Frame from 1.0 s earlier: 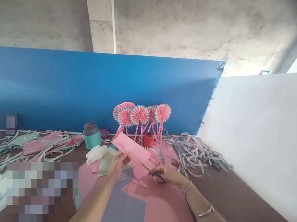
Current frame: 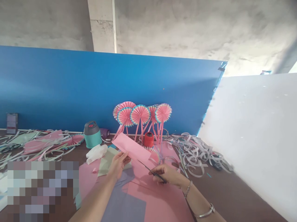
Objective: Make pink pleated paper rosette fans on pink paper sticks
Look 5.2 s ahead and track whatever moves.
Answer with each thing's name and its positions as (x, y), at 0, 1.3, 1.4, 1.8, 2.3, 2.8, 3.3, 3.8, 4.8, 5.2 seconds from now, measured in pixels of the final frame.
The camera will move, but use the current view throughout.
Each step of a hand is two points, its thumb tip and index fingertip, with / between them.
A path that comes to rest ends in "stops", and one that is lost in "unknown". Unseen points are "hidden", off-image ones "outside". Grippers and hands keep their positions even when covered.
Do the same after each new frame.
rectangular pink paper sheet: (132, 149) (134, 150) (134, 150) (134, 150) (136, 151) (136, 151) (137, 152) stops
left hand: (129, 152)/(128, 153) (131, 153)/(131, 155) (131, 154)/(131, 156) (131, 154)/(131, 156) (133, 155)/(132, 158) (133, 155)/(132, 158) (135, 156)/(134, 159) (135, 157)/(134, 160) (133, 155)/(131, 160) (135, 156)/(132, 161)
right hand: (152, 180)/(149, 177) (151, 181)/(147, 176) (151, 181)/(147, 176) (151, 181)/(148, 177) (150, 182)/(147, 177) (150, 182)/(147, 177) (149, 182)/(150, 182) (150, 182)/(151, 181) (150, 183)/(153, 181) (151, 184)/(150, 181)

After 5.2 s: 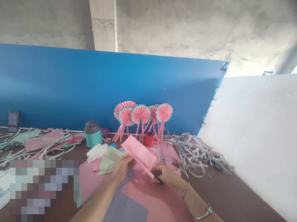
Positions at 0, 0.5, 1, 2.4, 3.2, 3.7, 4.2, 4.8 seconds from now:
rectangular pink paper sheet: (139, 152) (140, 153) (141, 153) (144, 155) (144, 155) (146, 155) (147, 156) (147, 157)
narrow pink paper strip: (146, 169) (146, 169) (147, 171) (151, 175) (151, 174) (152, 177) (153, 180) (154, 180)
right hand: (151, 184)/(151, 180) (153, 182)/(149, 179) (152, 180)/(148, 179) (151, 181)/(147, 178) (150, 180)/(148, 179) (150, 180)/(149, 180) (149, 180)/(144, 168) (149, 181)/(143, 166)

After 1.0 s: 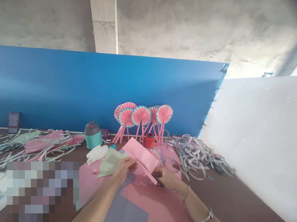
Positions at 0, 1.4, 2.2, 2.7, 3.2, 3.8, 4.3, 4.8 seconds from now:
rectangular pink paper sheet: (141, 155) (144, 156) (144, 157) (146, 157) (147, 158) (148, 159) (148, 159) (150, 161)
narrow pink paper strip: (148, 173) (151, 177) (151, 176) (152, 180) (153, 182) (154, 183) stops
right hand: (152, 182)/(148, 181) (151, 183)/(147, 180) (150, 183)/(148, 182) (150, 183)/(149, 182) (149, 182)/(144, 170) (149, 184)/(144, 168) (149, 183)/(144, 165) (149, 179)/(146, 161)

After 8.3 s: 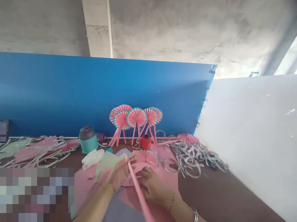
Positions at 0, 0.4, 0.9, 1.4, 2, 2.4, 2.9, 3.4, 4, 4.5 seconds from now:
rectangular pink paper sheet: (137, 173) (113, 178) stops
narrow pink paper strip: (138, 188) (141, 168) (141, 164) (144, 172) (146, 183) (147, 181) (145, 170) (145, 168) (147, 163) (148, 164)
narrow pink paper strip: hidden hidden hidden hidden hidden (152, 187) (145, 171) (145, 169) (147, 164) (148, 165)
left hand: (128, 159)/(129, 161) (133, 160)/(134, 165) (138, 164)/(139, 165) (142, 169)/(143, 173) (139, 170)/(146, 166) (138, 167)/(143, 164) (139, 163)/(139, 168) (137, 164)/(135, 166) (135, 163)/(135, 161) (135, 163)/(135, 162)
right hand: (142, 187)/(136, 186) (142, 174)/(142, 179) (145, 169)/(149, 178) (143, 172)/(144, 182) (147, 168)/(142, 180) (144, 180)/(146, 181) (145, 179)/(142, 171) (147, 174)/(143, 173) (161, 168)/(160, 169) (166, 171)/(161, 167)

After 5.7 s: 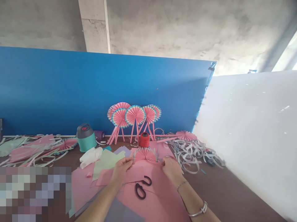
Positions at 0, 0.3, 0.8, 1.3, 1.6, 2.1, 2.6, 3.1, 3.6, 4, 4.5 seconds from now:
narrow pink paper strip: (148, 162) (148, 162) (148, 162) (149, 162) (148, 161) (146, 161) (143, 164) (152, 155) (151, 158) (159, 149) (153, 156)
narrow pink paper strip: (148, 162) (148, 162) (148, 162) (149, 162) (148, 162) (145, 162) (142, 166) (142, 185) (137, 191) (142, 173) (160, 197)
left hand: (134, 161)/(134, 160) (134, 161)/(134, 160) (137, 168)/(140, 162) (137, 171)/(141, 164) (137, 171)/(141, 164) (137, 166)/(140, 163) (136, 162)/(138, 165) (143, 174)/(147, 184) (147, 173)/(149, 184) (139, 166)/(143, 167) (137, 167)/(141, 163)
right hand: (167, 168)/(163, 166) (166, 167)/(163, 166) (166, 168)/(162, 166) (166, 168)/(161, 165) (165, 168)/(159, 165) (159, 165)/(156, 164) (147, 167)/(148, 168) (155, 156)/(155, 159) (150, 161)/(149, 167) (158, 154)/(161, 159) (156, 160)/(155, 162)

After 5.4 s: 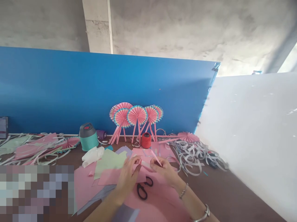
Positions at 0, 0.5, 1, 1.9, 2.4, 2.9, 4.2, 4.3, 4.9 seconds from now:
narrow pink paper strip: (156, 158) (151, 162) (155, 164) (152, 162) (151, 163) (150, 163) (153, 162) (153, 162) (150, 162)
pink pleated paper fan without sticks: (146, 163) (142, 163) (141, 163) (143, 167) (144, 168) (144, 168) (148, 177) stops
left hand: (140, 164)/(142, 160) (145, 167)/(146, 158) (143, 165)/(142, 159) (145, 170)/(148, 164) (141, 174)/(147, 166) (142, 173)/(147, 171) (148, 171)/(151, 170) (147, 171)/(151, 173) (147, 170)/(150, 177)
right hand: (151, 165)/(155, 169) (147, 166)/(147, 167) (149, 165)/(150, 170) (147, 166)/(150, 172) (148, 166)/(150, 174) (149, 168)/(149, 172) (148, 168)/(144, 169) stops

